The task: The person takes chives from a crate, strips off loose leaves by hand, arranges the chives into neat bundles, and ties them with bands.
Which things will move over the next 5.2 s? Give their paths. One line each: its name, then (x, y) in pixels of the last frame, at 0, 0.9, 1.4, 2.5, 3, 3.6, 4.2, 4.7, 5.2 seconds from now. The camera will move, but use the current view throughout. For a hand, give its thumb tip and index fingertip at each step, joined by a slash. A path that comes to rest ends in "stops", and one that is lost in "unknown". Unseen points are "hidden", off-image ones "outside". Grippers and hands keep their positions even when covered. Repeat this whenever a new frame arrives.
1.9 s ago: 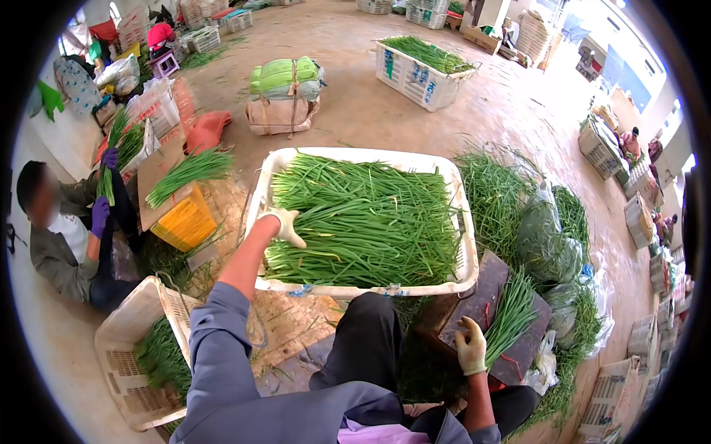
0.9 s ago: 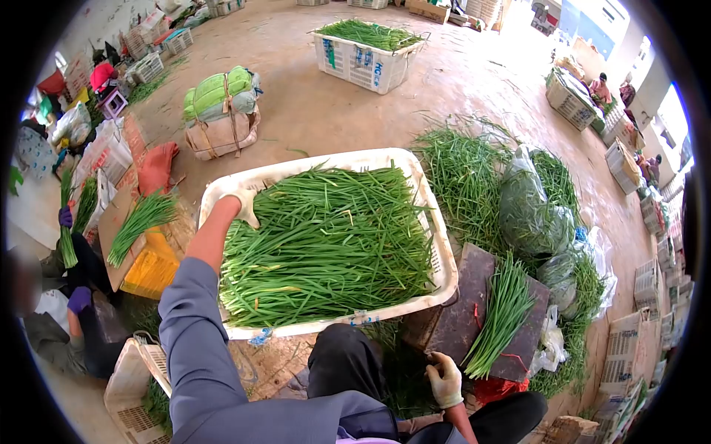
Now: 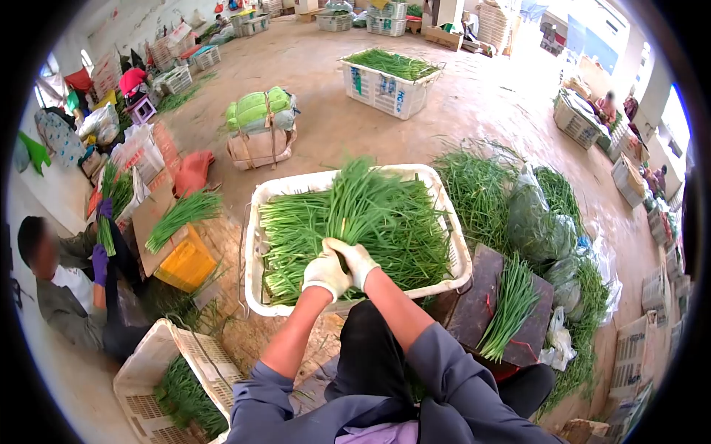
large bunch of green chives: (353, 209) (440, 283) (466, 307) (437, 282) (447, 304) (392, 275) (417, 288) (486, 288) (518, 318)
left hand: (353, 275)/(324, 245) (445, 267)/(457, 258) (479, 302)/(485, 283) (402, 249)/(410, 250) (428, 258)/(434, 256) (367, 249)/(376, 246) (421, 272)/(423, 267) (485, 313)/(484, 288) (467, 340)/(459, 322)
right hand: (331, 239)/(327, 245) (440, 327)/(426, 308) (481, 329)/(477, 303) (423, 336)/(430, 309) (417, 317)/(418, 304) (453, 369)/(457, 350) (456, 359)/(459, 354) (468, 324)/(507, 280) (535, 317)/(533, 302)

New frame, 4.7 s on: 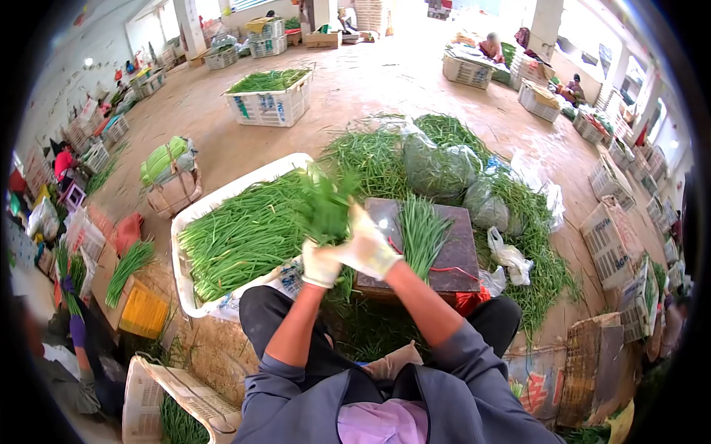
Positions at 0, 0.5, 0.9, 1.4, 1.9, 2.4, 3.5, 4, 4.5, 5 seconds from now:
large bunch of green chives: (327, 211) (388, 232) (396, 235) (374, 242) (403, 244) (416, 246) (442, 249) (435, 252) (427, 269) (418, 248)
left hand: (334, 232)/(330, 214) (364, 276)/(349, 262) (369, 321)/(352, 311) (322, 271)/(314, 256) (379, 285)/(375, 265) (371, 298)/(368, 288) (360, 289)/(358, 294) (386, 319)/(406, 282) (373, 311)/(373, 302) (377, 296)/(352, 237)
right hand: (324, 247)/(346, 198) (380, 215)/(376, 205) (406, 192)/(395, 193) (365, 232)/(367, 225) (390, 222)/(387, 218) (433, 191)/(428, 198) (486, 173)/(473, 187) (461, 186)/(453, 208) (446, 188)/(435, 202) (386, 200)/(380, 210)

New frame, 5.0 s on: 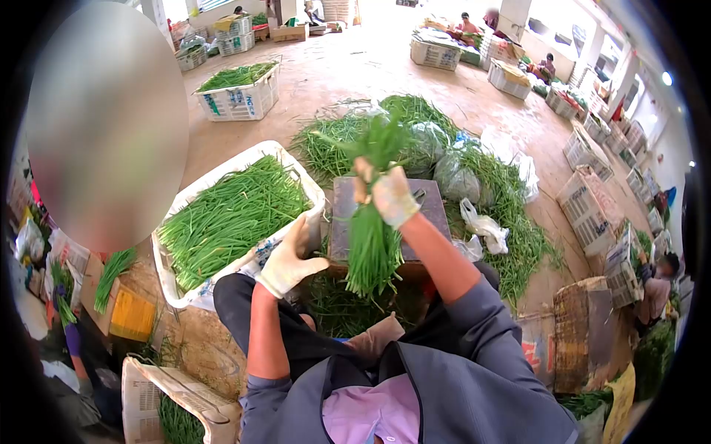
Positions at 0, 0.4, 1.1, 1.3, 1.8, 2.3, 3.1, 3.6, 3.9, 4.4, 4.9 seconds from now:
large bunch of green chives: (375, 205) (281, 206) (230, 205) (233, 209) (232, 216) (243, 215) (244, 217) (228, 219) (238, 215) (223, 218) (237, 218)
left hand: (342, 257)/(315, 205) (287, 193)/(277, 171) (223, 189)/(216, 181) (228, 190)/(218, 184) (225, 197)/(217, 195) (237, 197)/(228, 195) (220, 202)/(226, 199) (208, 204)/(209, 202) (227, 199)/(234, 197) (213, 202)/(209, 199) (228, 200)/(238, 198)
right hand: (339, 162)/(336, 173) (316, 271)/(315, 213) (338, 282)/(340, 263) (298, 250)/(308, 220) (325, 266)/(327, 262) (306, 257)/(314, 224) (297, 234)/(296, 243) (320, 240)/(322, 230) (294, 227)/(299, 223) (342, 290)/(349, 285) (308, 242)/(310, 239)

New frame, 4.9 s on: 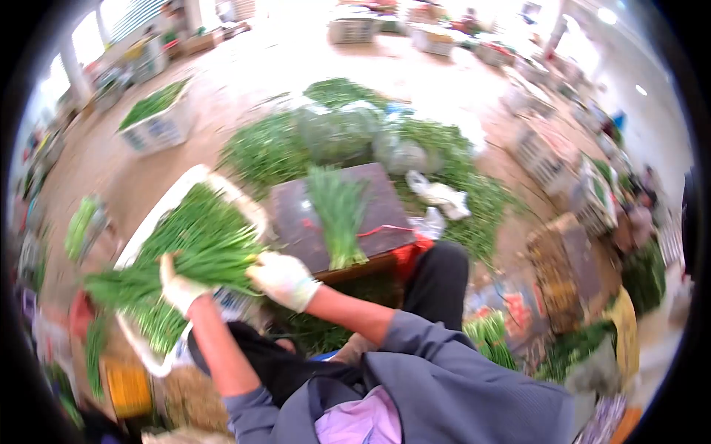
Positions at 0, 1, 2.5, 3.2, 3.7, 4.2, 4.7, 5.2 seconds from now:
large bunch of green chives: (180, 273) (178, 275) (200, 269) (200, 271) (198, 264) (202, 265) (188, 274) (185, 276)
left hand: (165, 257)/(174, 252) (166, 258)/(164, 255) (200, 248)/(188, 246) (171, 258)/(177, 256) (161, 258)/(166, 254) (171, 250)/(173, 242) (150, 266)/(150, 253) (152, 268)/(150, 253)
right hand: (259, 280)/(260, 277) (262, 273)/(274, 249) (259, 246)/(257, 248) (298, 315)/(303, 318) (274, 328)/(278, 329) (263, 257)/(262, 248) (318, 298)/(314, 282) (301, 272)/(299, 263)

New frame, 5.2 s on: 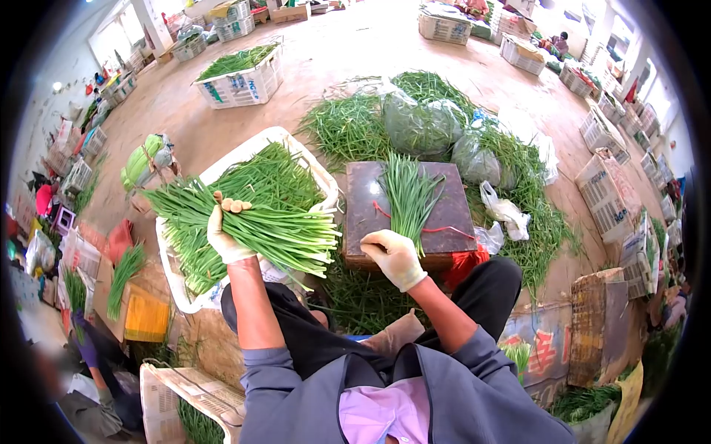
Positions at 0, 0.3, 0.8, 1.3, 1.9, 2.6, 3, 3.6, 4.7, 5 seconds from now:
large bunch of green chives: (247, 224) (251, 224) (257, 222) (252, 227) (242, 229) (239, 238) (245, 240) (236, 242) (232, 236) (245, 232)
left hand: (216, 209)/(217, 194) (227, 205)/(231, 189) (241, 207)/(246, 188) (230, 209)/(233, 190) (229, 220)/(231, 195) (217, 232)/(222, 204) (219, 233)/(223, 203) (208, 239)/(214, 210) (200, 221)/(206, 199) (213, 215)/(219, 195)
right hand: (365, 249)/(365, 240) (339, 258)/(340, 248) (341, 252)/(342, 245) (376, 283)/(375, 284) (348, 253)/(347, 247) (347, 271)/(343, 266) (332, 270)/(320, 256) (370, 293)/(361, 284) (367, 313)/(362, 306) (350, 281)/(347, 257)

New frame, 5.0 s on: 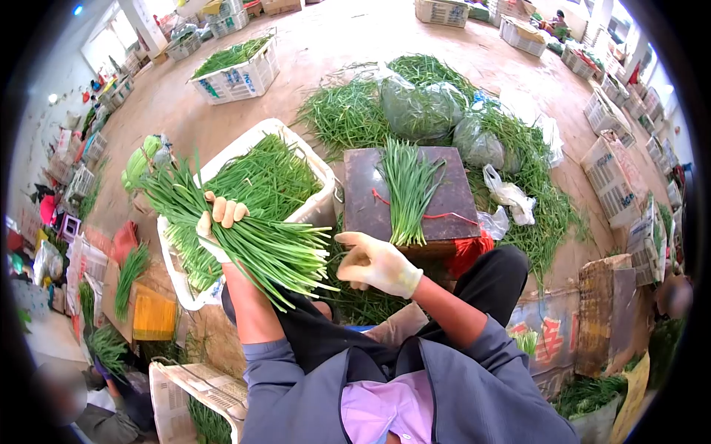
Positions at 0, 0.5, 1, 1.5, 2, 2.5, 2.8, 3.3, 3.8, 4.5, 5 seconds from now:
large bunch of green chives: (235, 229) (236, 229) (232, 227) (231, 233) (238, 235) (305, 195) (406, 162) (416, 189) (415, 190) (420, 189) (418, 185)
left hand: (203, 214)/(208, 193) (200, 214)/(204, 195) (211, 214)/(215, 194) (195, 220)/(196, 203) (205, 224)/(209, 199) (323, 197)/(318, 183) (422, 163)/(417, 151) (402, 212)/(383, 206) (407, 212)/(395, 206) (411, 210)/(388, 206) (423, 205)/(396, 194)
right hand: (343, 274)/(340, 249) (341, 271)/(343, 239) (370, 280)/(373, 275) (325, 268)/(323, 242) (340, 238)/(338, 225) (315, 273)/(334, 211) (395, 225)/(400, 200) (422, 211)/(446, 195) (434, 215)/(439, 209) (438, 248)/(436, 256) (430, 211)/(434, 212)

